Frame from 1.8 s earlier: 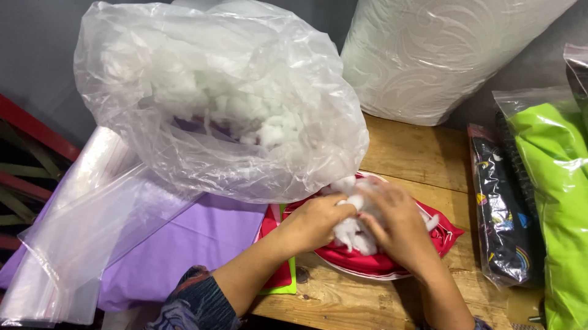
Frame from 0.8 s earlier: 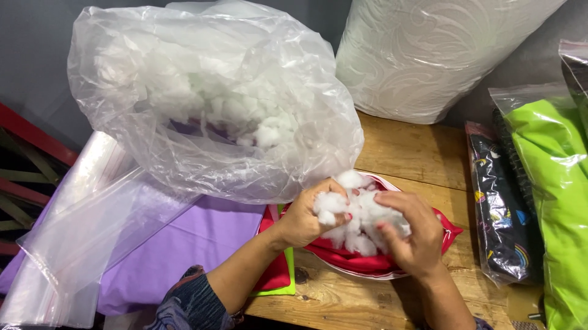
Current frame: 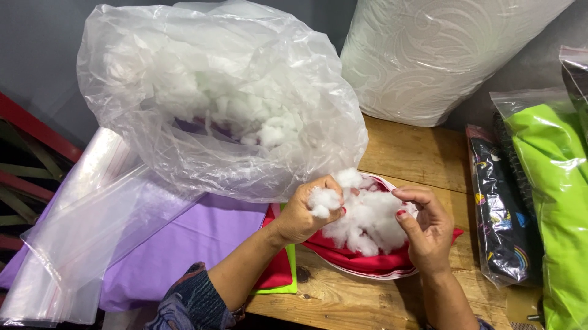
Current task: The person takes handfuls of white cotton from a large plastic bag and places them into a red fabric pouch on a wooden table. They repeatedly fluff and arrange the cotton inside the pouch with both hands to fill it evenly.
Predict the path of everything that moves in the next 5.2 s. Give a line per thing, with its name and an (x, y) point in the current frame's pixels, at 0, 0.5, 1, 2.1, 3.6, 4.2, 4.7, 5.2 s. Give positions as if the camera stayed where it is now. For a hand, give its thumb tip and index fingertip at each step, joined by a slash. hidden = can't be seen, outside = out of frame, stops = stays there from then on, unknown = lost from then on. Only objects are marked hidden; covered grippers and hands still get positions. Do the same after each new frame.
handful of white cotton: (354, 211) (350, 211) (352, 209) (351, 222) (338, 211) (356, 217) (352, 216) (352, 218)
left hand: (346, 212)/(337, 204) (347, 213)/(337, 206) (346, 207)/(336, 205) (341, 243)/(355, 231) (353, 234)/(352, 218) (357, 228)/(349, 216) (353, 227)/(349, 214) (344, 237)/(365, 199)
right hand: (400, 211)/(399, 197) (382, 213)/(379, 207) (401, 209)/(386, 196) (379, 214)/(375, 208) (353, 231)/(351, 193) (412, 222)/(408, 214) (376, 231)/(374, 207) (350, 241)/(364, 212)

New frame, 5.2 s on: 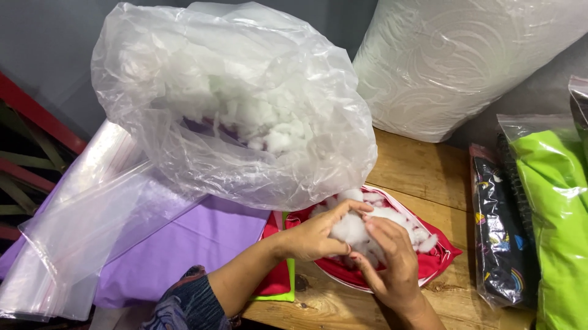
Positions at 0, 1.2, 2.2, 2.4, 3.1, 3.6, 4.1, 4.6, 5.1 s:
handful of white cotton: (356, 232) (349, 224) (344, 207) (353, 218) (344, 221) (366, 232) (352, 232) (355, 229) (367, 231)
left hand: (347, 251)/(371, 214) (341, 230)/(366, 202) (341, 218)/(356, 202) (356, 230)/(364, 214) (356, 233)/(351, 224) (345, 236)/(354, 223) (340, 235)/(352, 222) (347, 228)/(369, 206) (355, 235)/(361, 215)
right hand: (354, 254)/(370, 228) (369, 236)/(367, 209) (450, 243)/(458, 232) (425, 247)/(427, 235) (395, 252)/(392, 254) (402, 236)/(392, 221) (362, 240)/(359, 215) (371, 229)/(366, 206) (389, 236)/(388, 233)

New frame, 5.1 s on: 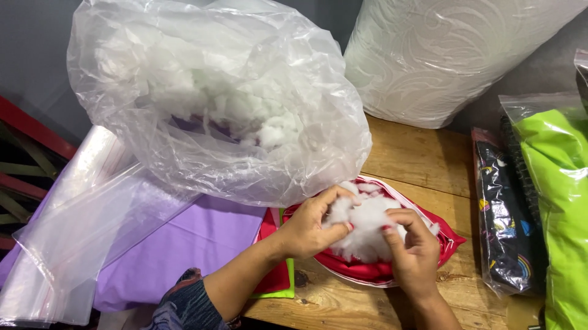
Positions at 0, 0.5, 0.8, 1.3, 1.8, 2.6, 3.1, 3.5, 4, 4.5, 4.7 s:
handful of white cotton: (363, 223) (370, 223) (366, 223) (378, 222) (370, 224) (371, 221) (375, 227) (376, 228) (364, 225) stops
left hand: (350, 227)/(356, 206) (332, 225)/(357, 185) (338, 229)/(358, 188) (354, 225)/(358, 218) (362, 225)/(364, 212) (368, 243)/(365, 200) (353, 223)/(352, 218) (359, 220)/(366, 214) (360, 242)/(350, 224) (360, 230)/(360, 196) (363, 225)/(365, 198)
right hand: (386, 226)/(385, 223) (411, 222)/(427, 208) (384, 241)/(375, 226) (419, 228)/(421, 225) (377, 231)/(380, 225) (384, 238)/(392, 220) (407, 233)/(406, 228) (414, 220)/(409, 204) (370, 239)/(372, 208) (365, 222)/(366, 191) (367, 220)/(369, 189)

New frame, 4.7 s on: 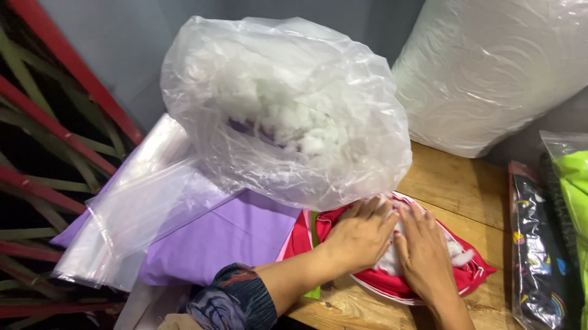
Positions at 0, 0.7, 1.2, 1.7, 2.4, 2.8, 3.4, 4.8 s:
handful of white cotton: (395, 240) (344, 238) hidden hidden hidden hidden hidden hidden
handful of white cotton: hidden hidden (266, 92) (272, 106) (309, 130) (357, 144) (375, 157) (358, 171)
left hand: (393, 238)/(398, 213) (302, 160)/(301, 144) (260, 109)/(247, 87) (279, 136)/(277, 136) (333, 171)/(331, 147) (298, 149)/(301, 133) (346, 173)/(364, 137) (351, 179)/(352, 146)
right hand: (397, 235)/(401, 206) (328, 207)/(322, 178) (277, 123)/(277, 107) (305, 145)/(302, 134) (334, 145)/(336, 129) (377, 153)/(379, 147) (377, 170)/(382, 168) (357, 179)/(368, 156)

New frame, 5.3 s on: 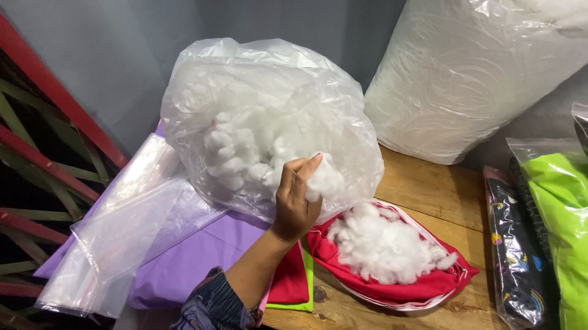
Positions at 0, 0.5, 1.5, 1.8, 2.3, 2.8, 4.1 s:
handful of white cotton: (323, 180) (341, 206) (353, 217) (368, 217) (370, 223) (368, 221) (380, 237)
left hand: (317, 184)/(321, 157) (336, 206)/(343, 195) (359, 215)/(358, 194) (367, 220)/(373, 205) (368, 234)/(377, 209) (367, 227)/(374, 217) (384, 254)/(391, 231)

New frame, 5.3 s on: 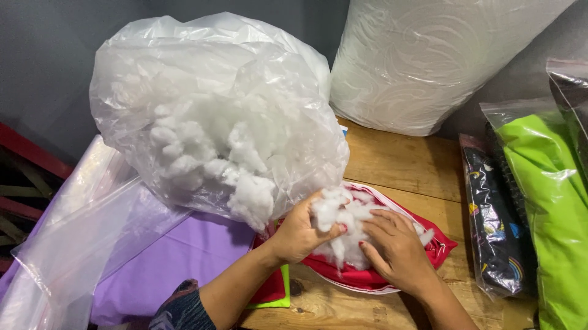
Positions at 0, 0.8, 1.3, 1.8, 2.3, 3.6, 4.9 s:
handful of white cotton: (338, 215) (372, 231) (366, 238) (369, 229) (357, 229) (357, 229) (352, 233)
left hand: (346, 228)/(346, 201) (352, 243)/(362, 208) (361, 257)/(368, 222) (341, 219)/(345, 207) (326, 225)/(326, 222) (350, 232)/(348, 217) (351, 233)/(353, 224)
right hand: (364, 243)/(364, 229) (403, 249)/(401, 242) (387, 249)/(389, 243) (405, 230)/(407, 226) (386, 243)/(372, 230) (372, 247)/(379, 219) (366, 235)/(368, 219)

